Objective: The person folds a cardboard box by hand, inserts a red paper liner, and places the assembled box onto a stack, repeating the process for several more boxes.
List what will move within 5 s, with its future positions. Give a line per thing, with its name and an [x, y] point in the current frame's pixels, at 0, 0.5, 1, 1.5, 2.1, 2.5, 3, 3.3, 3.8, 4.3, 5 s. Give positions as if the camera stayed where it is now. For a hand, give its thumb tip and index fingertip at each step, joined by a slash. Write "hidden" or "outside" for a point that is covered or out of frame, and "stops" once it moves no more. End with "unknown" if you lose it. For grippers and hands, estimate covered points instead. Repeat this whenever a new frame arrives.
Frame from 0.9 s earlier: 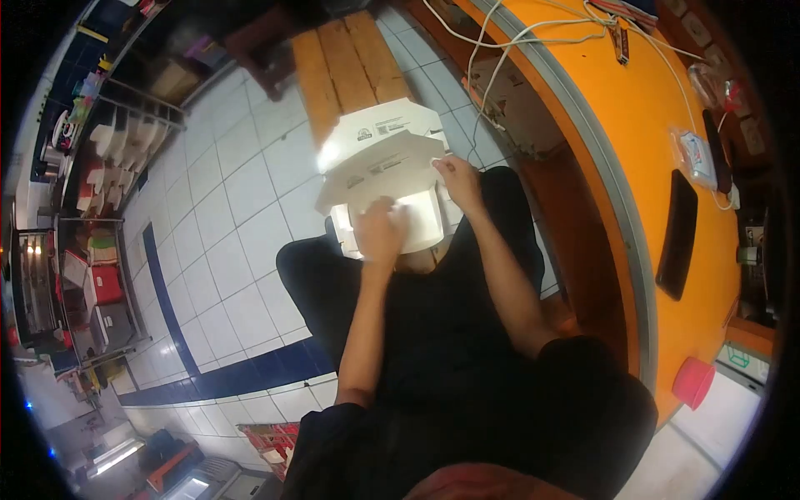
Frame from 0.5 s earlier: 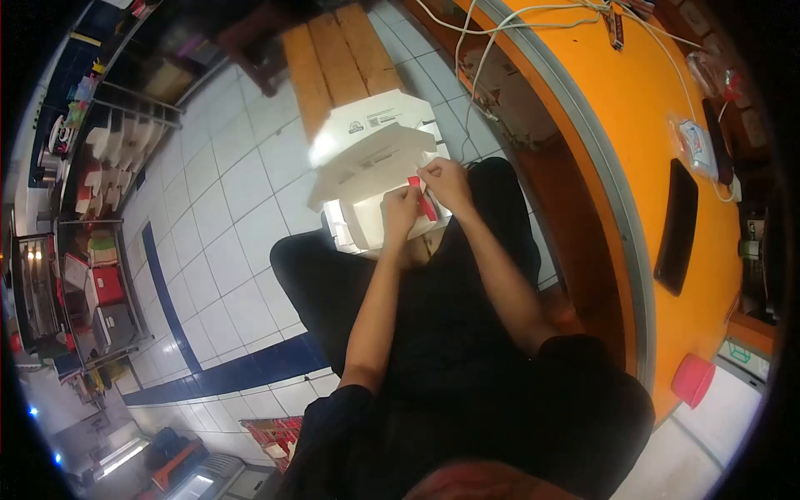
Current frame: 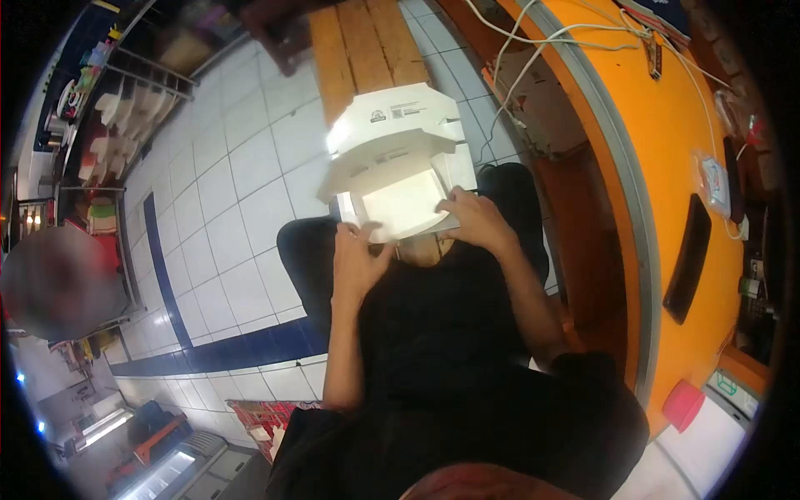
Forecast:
white and red cardboard food box: [394, 190] [355, 183] [261, 478] hidden hidden hidden hidden hidden hidden hidden hidden
white and red cardboard food box: [398, 117] [398, 117] [398, 117] [390, 167] [393, 161] [394, 156] [384, 156] [395, 156] [384, 158] [365, 165] [371, 161]
left hand: [393, 238]/[378, 222] [330, 238]/[326, 241] [281, 432]/[258, 445] [333, 199]/[318, 192] [390, 206]/[375, 190] [421, 165]/[420, 169] [427, 166]/[427, 159] [438, 179]/[436, 169] [333, 179]/[332, 178] [363, 191]/[362, 187] [385, 190]/[378, 188]
right hand: [442, 221]/[441, 203] [423, 210]/[423, 182] [444, 180]/[465, 154] [466, 163]/[469, 161] [427, 197]/[430, 174] [447, 187]/[452, 160] [449, 187]/[448, 179] [446, 188]/[449, 186] [452, 178]/[454, 171] [438, 185]/[442, 169] [396, 218]/[404, 216]

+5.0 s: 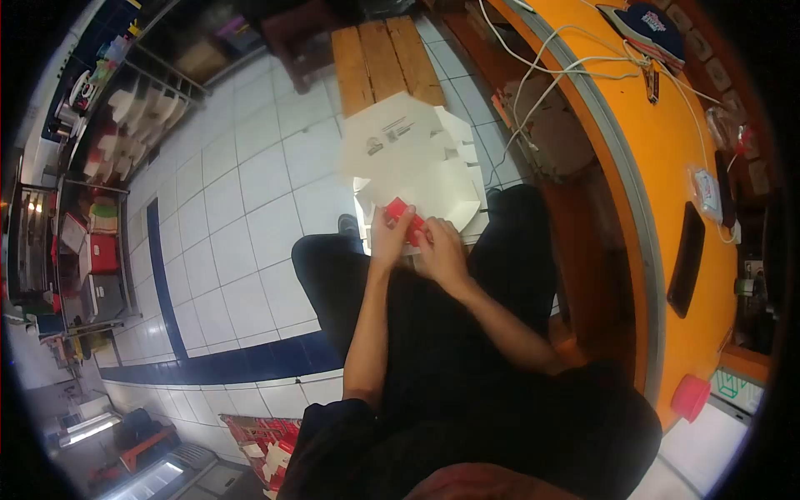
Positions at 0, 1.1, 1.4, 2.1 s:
white and red cardboard food box: [404, 172] [416, 195] [415, 195] [407, 196]
left hand: [409, 204]/[400, 202] [388, 212]/[383, 211] [390, 210]/[384, 209] [446, 195]/[450, 203]
right hand: [418, 231]/[426, 229] [403, 220]/[403, 198] [473, 167]/[482, 164] [454, 186]/[458, 190]

